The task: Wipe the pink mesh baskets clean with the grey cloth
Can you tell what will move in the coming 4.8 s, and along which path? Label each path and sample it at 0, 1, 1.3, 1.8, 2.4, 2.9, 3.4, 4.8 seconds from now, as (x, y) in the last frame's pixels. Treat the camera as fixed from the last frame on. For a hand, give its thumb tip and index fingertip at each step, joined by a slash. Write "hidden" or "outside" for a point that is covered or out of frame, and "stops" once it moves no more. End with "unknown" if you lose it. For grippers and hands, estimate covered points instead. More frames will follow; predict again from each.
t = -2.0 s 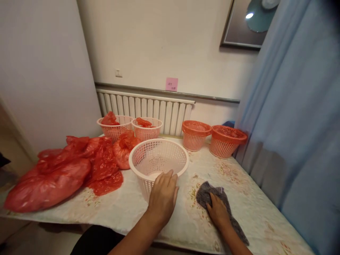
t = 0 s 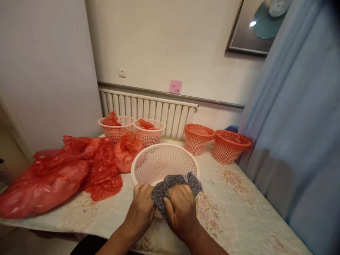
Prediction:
empty pink mesh basket: (165, 177) (170, 178) (170, 180) (172, 179) (172, 181) (173, 181) (173, 180) (173, 178)
grey cloth: (174, 190) (180, 194) (195, 187) (184, 196) (199, 192) (205, 182) (200, 168) (137, 174)
left hand: (158, 198)/(159, 205) (159, 198)/(160, 205) (159, 190)/(157, 197) (165, 199)/(165, 204) (162, 193)/(161, 199) (171, 202)/(161, 197) stops
right hand: (166, 199)/(167, 203) (171, 202)/(171, 205) (197, 186)/(193, 188) (173, 204)/(175, 203) (200, 189)/(195, 185) (204, 171)/(200, 169) (196, 155)/(195, 157) (140, 173)/(129, 172)

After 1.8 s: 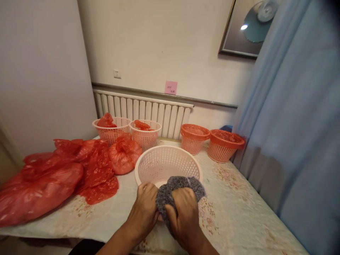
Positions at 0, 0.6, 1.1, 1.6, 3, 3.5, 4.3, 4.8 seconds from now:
empty pink mesh basket: (168, 179) (168, 181) (168, 181) (166, 181) (164, 178) (161, 177) (164, 178) (153, 176)
grey cloth: (178, 193) (194, 190) (200, 180) (196, 167) (139, 175) (164, 166) (189, 157) (205, 187)
left hand: (161, 199)/(161, 204) (158, 193)/(157, 199) (167, 201)/(157, 197) (168, 198)/(158, 199) (167, 199)/(158, 197) (167, 198)/(157, 197) (167, 200)/(156, 197) (168, 191)/(163, 193)
right hand: (169, 203)/(171, 201) (195, 187)/(190, 184) (199, 169)/(196, 168) (192, 155)/(191, 157) (135, 174)/(124, 173) unknown

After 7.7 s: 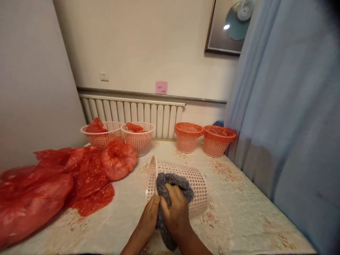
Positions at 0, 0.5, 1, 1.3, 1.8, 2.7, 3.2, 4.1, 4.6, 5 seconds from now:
empty pink mesh basket: (175, 192) (174, 194) (175, 199) (174, 201) (173, 201) (174, 202) (174, 202) (174, 196) stops
grey cloth: (172, 199) (173, 185) (177, 196) (194, 193) (202, 201) (176, 197) (206, 191) (177, 190) (209, 193) (182, 208)
left hand: (159, 193)/(167, 194) (162, 209)/(169, 203) (168, 195)/(171, 187) (171, 199)/(175, 193) (172, 202)/(176, 195) (171, 205)/(174, 191) (173, 206)/(178, 195) (175, 220)/(180, 207) (175, 223)/(180, 209) (175, 225)/(181, 210)
right hand: (165, 197)/(163, 185) (167, 176)/(166, 168) (172, 190)/(170, 182) (191, 183)/(190, 176) (203, 193)/(204, 186) (169, 188)/(167, 179) (205, 177)/(205, 172) (172, 179)/(172, 170) (212, 180)/(214, 176) (180, 202)/(181, 193)

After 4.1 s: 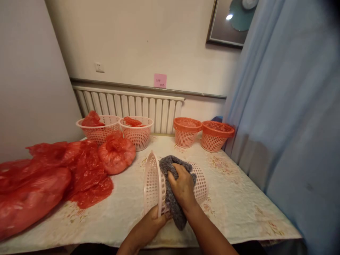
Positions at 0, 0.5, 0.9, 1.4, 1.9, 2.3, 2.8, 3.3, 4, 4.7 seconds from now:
grey cloth: (176, 183) (206, 186) (180, 200) (173, 187) (181, 190) (206, 188) (173, 195) (176, 194) (206, 187) (177, 194)
left hand: (174, 212)/(179, 199) (174, 215)/(179, 201) (174, 216)/(180, 202) (171, 229)/(181, 216) (176, 211)/(177, 184) (174, 209)/(177, 183) (175, 217)/(181, 204) (169, 204)/(176, 187) (175, 193)/(181, 186) (175, 209)/(178, 194)
right hand: (172, 172)/(171, 164) (210, 174)/(211, 170) (179, 195)/(179, 186) (167, 174)/(166, 166) (179, 175)/(178, 167) (208, 175)/(210, 171) (170, 186)/(170, 177) (172, 183)/(171, 175) (207, 175)/(208, 170) (173, 185)/(171, 175)

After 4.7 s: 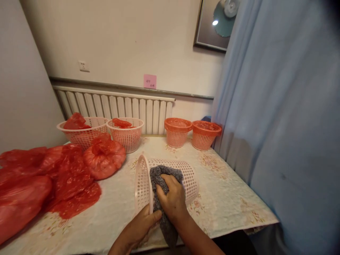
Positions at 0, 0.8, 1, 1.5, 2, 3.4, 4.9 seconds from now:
grey cloth: (165, 194) (186, 186) (197, 187) (167, 197) (167, 193) stops
left hand: (164, 208)/(167, 194) (169, 198)/(170, 182) (167, 198)/(169, 182) (164, 207)/(167, 189) (167, 219)/(171, 201) (167, 227)/(172, 207) (165, 229)/(174, 213)
right hand: (161, 185)/(160, 176) (185, 173)/(184, 166) (200, 173)/(201, 169) (163, 192)/(162, 182) (163, 184)/(161, 175) stops

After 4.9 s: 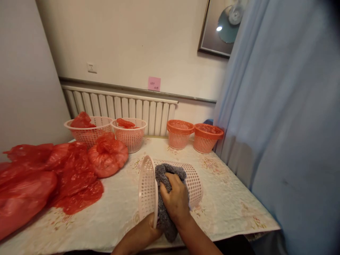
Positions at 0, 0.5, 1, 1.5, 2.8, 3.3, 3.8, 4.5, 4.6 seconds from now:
grey cloth: (168, 192) (179, 190) (190, 197) (169, 190) (196, 194) (170, 192) (170, 196) (187, 200) (181, 201)
left hand: (167, 227)/(175, 212) (171, 209)/(173, 190) (172, 210)/(176, 194) (166, 229)/(178, 223) (172, 223)/(178, 193) (167, 228)/(176, 216) (167, 194)/(172, 185) (170, 202)/(176, 189) (171, 205)/(176, 191)
right hand: (164, 183)/(164, 174) (178, 179)/(177, 171) (191, 187)/(194, 182) (165, 178)/(164, 171) (199, 185)/(202, 183) (165, 181)/(166, 174) (167, 187)/(167, 181) (189, 190)/(191, 185) (180, 193)/(181, 186)

